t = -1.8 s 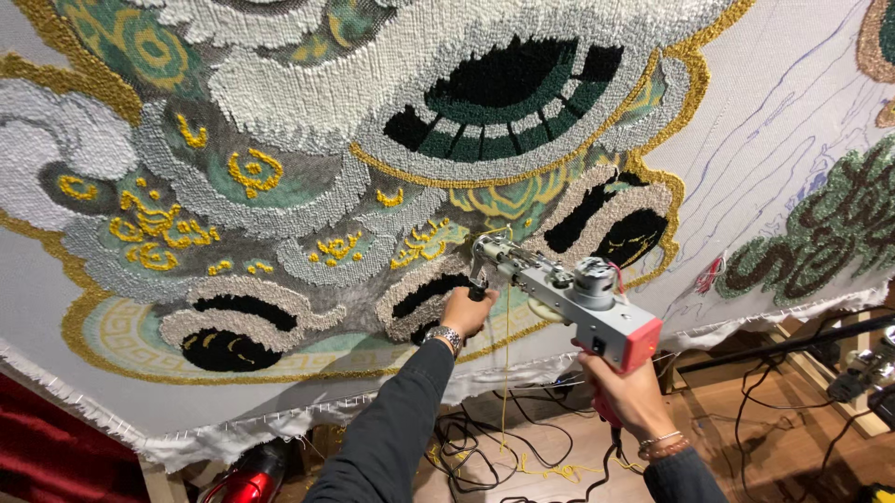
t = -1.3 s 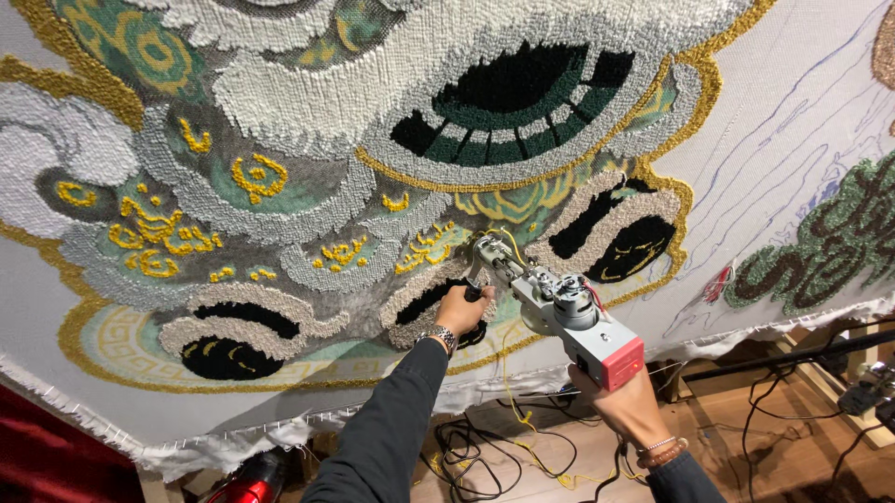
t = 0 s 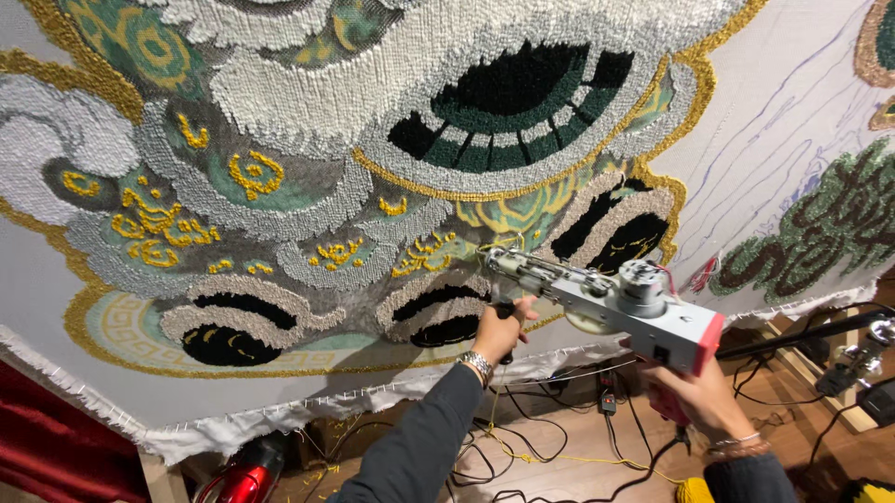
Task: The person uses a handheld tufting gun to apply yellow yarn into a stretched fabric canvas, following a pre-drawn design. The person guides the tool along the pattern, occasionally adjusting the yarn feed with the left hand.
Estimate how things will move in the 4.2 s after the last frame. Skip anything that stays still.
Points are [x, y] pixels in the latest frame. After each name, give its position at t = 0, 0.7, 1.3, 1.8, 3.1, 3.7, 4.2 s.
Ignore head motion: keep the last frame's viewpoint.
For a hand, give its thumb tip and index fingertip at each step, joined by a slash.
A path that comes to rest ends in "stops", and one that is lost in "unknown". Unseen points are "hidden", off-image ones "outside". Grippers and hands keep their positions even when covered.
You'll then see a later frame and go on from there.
grey and pink tufting gun: [622, 307] [647, 322] [611, 324] [624, 338] [613, 338] [578, 327] [566, 329]
yellow yarn strand: [501, 380] [520, 381] [494, 386] [499, 393] [490, 392] [476, 377] [470, 374]
left hand: [530, 301]/[534, 299] [539, 306]/[536, 312] [510, 318]/[511, 322] [519, 327]/[518, 331] [508, 323]/[507, 332] [488, 312]/[486, 322] [480, 311]/[478, 316]
right hand: [644, 369]/[642, 345] [668, 384]/[665, 382] [634, 386]/[629, 391] [644, 401]/[636, 401] [628, 395]/[615, 391] [585, 381]/[565, 371] [563, 376]/[538, 374]

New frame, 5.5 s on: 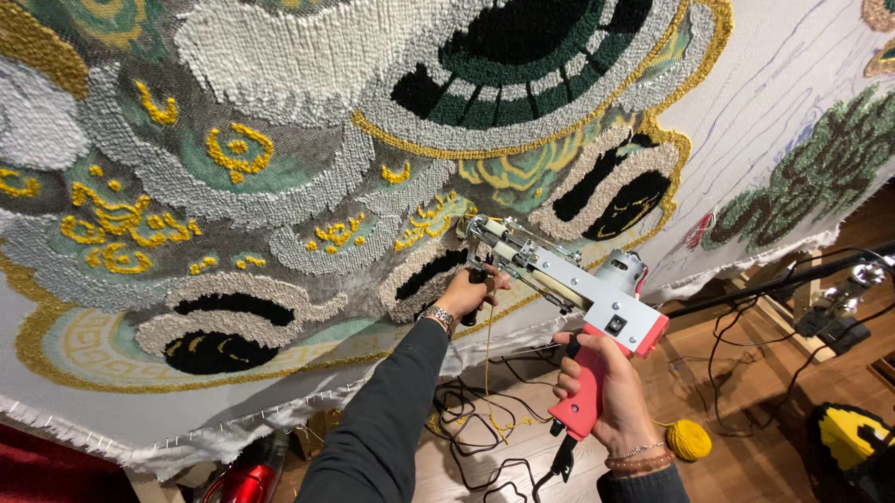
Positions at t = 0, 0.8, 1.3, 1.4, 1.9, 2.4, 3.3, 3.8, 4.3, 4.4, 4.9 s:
grey and pink tufting gun: [580, 291] [571, 296] [560, 295] [559, 294] [563, 295] [552, 296] [622, 294] [641, 302] [620, 309] [619, 309] [609, 303]
yellow yarn strand: [488, 349] [488, 345] [487, 352] [487, 350] [493, 333] [497, 331] [514, 346] [510, 350] [497, 356] stops
left hand: [504, 277]/[501, 281] [481, 274]/[474, 284] [467, 265]/[461, 281] [469, 265]/[463, 281] [480, 263]/[471, 279] [483, 260]/[476, 271] [534, 280]/[534, 286] [532, 293]/[538, 286] [511, 303]/[513, 309] [511, 306]/[510, 312] [504, 301]/[500, 307]
right hand: [586, 339]/[558, 340] [563, 346]/[542, 340] [546, 349]/[533, 345] [548, 348]/[535, 344] [548, 355]/[538, 349] [550, 359]/[557, 336] [645, 360]/[644, 342] [662, 372]/[654, 372] [637, 376]/[612, 363] [635, 376]/[607, 360] [621, 363]/[599, 351]

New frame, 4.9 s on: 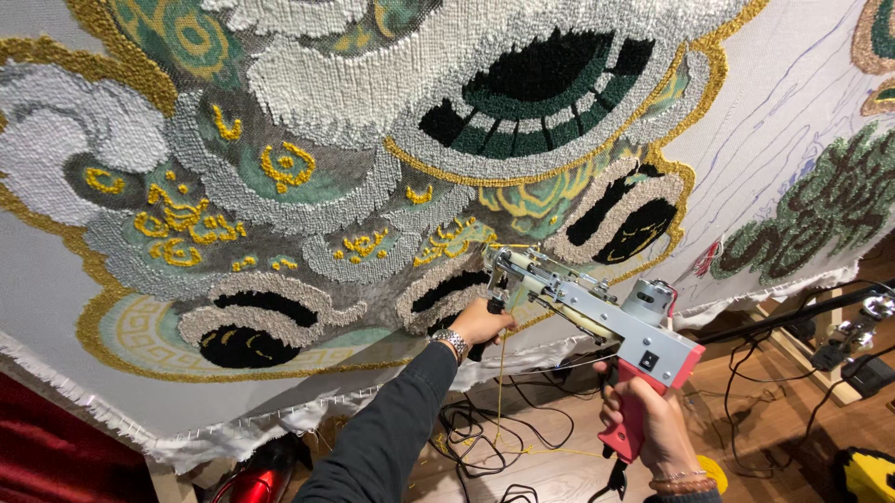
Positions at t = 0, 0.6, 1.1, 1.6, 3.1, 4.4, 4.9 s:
grey and pink tufting gun: [615, 324] [571, 305] [575, 309] [573, 311] [626, 318] [638, 305] [626, 302]
yellow yarn strand: [501, 370] [507, 350] [506, 348] [530, 352] [558, 357] [531, 373] [523, 367]
left hand: [515, 319]/[511, 325] [497, 289]/[490, 296] [489, 282]/[476, 292] [491, 282]/[477, 290] [543, 302]/[540, 295] [541, 313]/[545, 316] [528, 318]/[533, 321]
right hand: [625, 380]/[604, 369] [560, 362]/[550, 350] [560, 361]/[548, 356] [560, 365]/[548, 357] [645, 385]/[626, 378] [670, 366]/[637, 353] [658, 358]/[644, 351]

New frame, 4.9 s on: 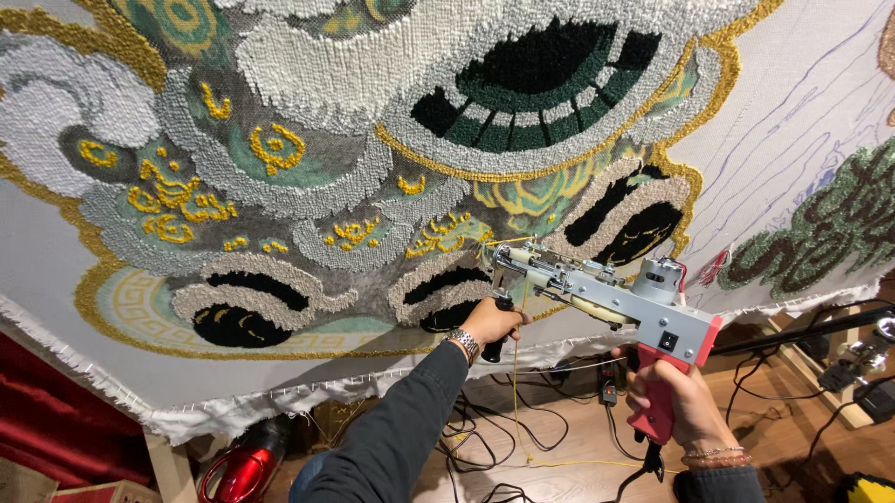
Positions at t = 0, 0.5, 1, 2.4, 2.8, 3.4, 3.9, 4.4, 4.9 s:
grey and pink tufting gun: [622, 307] [614, 307] [589, 301] [542, 312] [536, 312] [543, 325] [543, 326] [545, 322] [643, 316]
yellow yarn strand: [515, 366] [519, 360] [505, 356] [534, 387] [519, 384] [493, 239] [485, 240] [482, 238] [523, 361]
left hand: [523, 318]/[528, 321] [524, 303]/[525, 306] [514, 295]/[514, 303] [485, 273]/[474, 282] [476, 275]/[479, 283] [464, 273]/[471, 270] [452, 272]/[470, 267] [457, 271]/[475, 269] [540, 306]/[546, 316]
right hand: [650, 367]/[636, 359] [631, 370]/[604, 355] [591, 365]/[576, 348] [572, 378]/[576, 354] [565, 385]/[574, 353] [579, 394]/[580, 337] [592, 380]/[585, 326] [594, 379]/[586, 322] [669, 379]/[676, 353]

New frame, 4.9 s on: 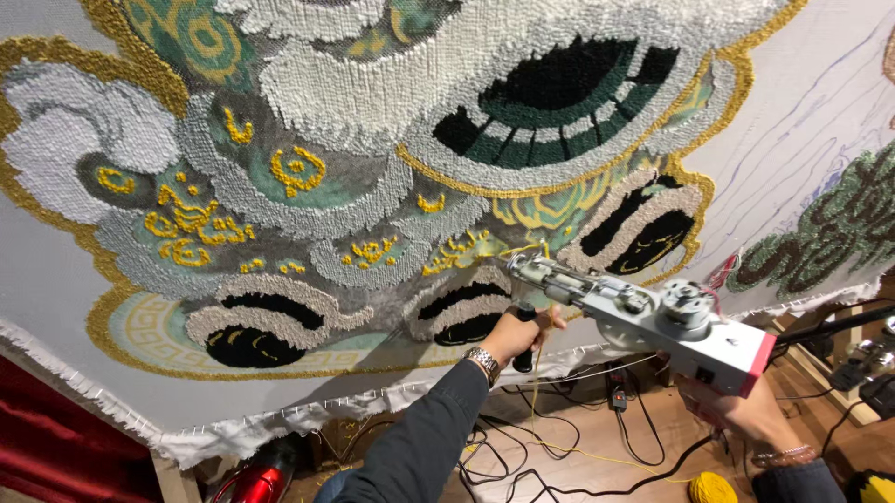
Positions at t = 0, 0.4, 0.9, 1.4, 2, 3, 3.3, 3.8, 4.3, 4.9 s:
grey and pink tufting gun: [654, 321] [663, 326] [646, 328] [644, 331] [641, 329] [607, 321] [600, 322] [598, 325] [584, 324] [602, 329]
yellow yarn strand: [537, 370] [549, 368] [523, 379] [525, 382] [521, 383] [510, 368] [508, 368] [500, 370] [498, 364] [499, 390]
left hand: [552, 315]/[557, 324] [552, 325]/[562, 324] [542, 338]/[544, 340] [540, 338]/[541, 340] [536, 337]/[534, 342] [531, 312]/[527, 317] [526, 314]/[521, 319] [512, 309]/[514, 311] [511, 311]/[505, 317] [511, 310]/[498, 320]
right hand: [683, 384]/[688, 357] [691, 391]/[682, 384] [671, 392]/[666, 392] [667, 394]/[661, 393] [660, 393]/[657, 396] [620, 385]/[615, 387] [611, 387]/[603, 381] [597, 381]/[584, 371] [585, 389]/[583, 389] [596, 390]/[578, 376]

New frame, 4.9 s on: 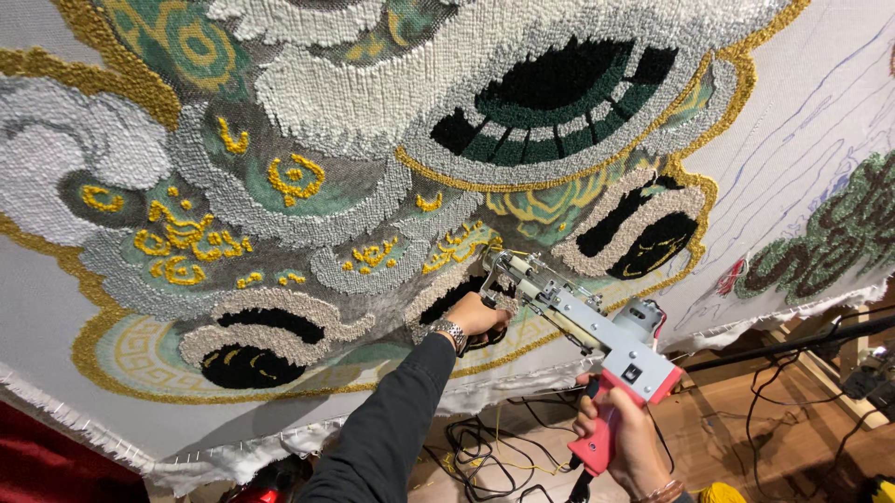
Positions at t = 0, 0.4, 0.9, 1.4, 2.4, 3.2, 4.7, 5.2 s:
grey and pink tufting gun: [604, 333] [545, 340] [565, 334] [558, 335] [548, 338] [547, 339] [551, 336] [580, 344]
yellow yarn strand: [501, 398] [513, 383] [509, 369] [511, 374] [514, 260] [508, 261] [491, 251] [550, 397]
left hand: [510, 316]/[498, 326] [483, 297]/[461, 299] [476, 295]/[465, 296] [476, 295]/[463, 291] [477, 297]/[467, 292] [470, 295]/[468, 297] [475, 291]/[465, 297] [513, 314]/[510, 306]
right hand: [602, 396]/[582, 383] [568, 406]/[577, 390] [568, 398]/[586, 365] [564, 404]/[570, 382] [581, 411]/[585, 379] [590, 410]/[590, 360] [605, 400]/[599, 339] [642, 403]/[632, 353]

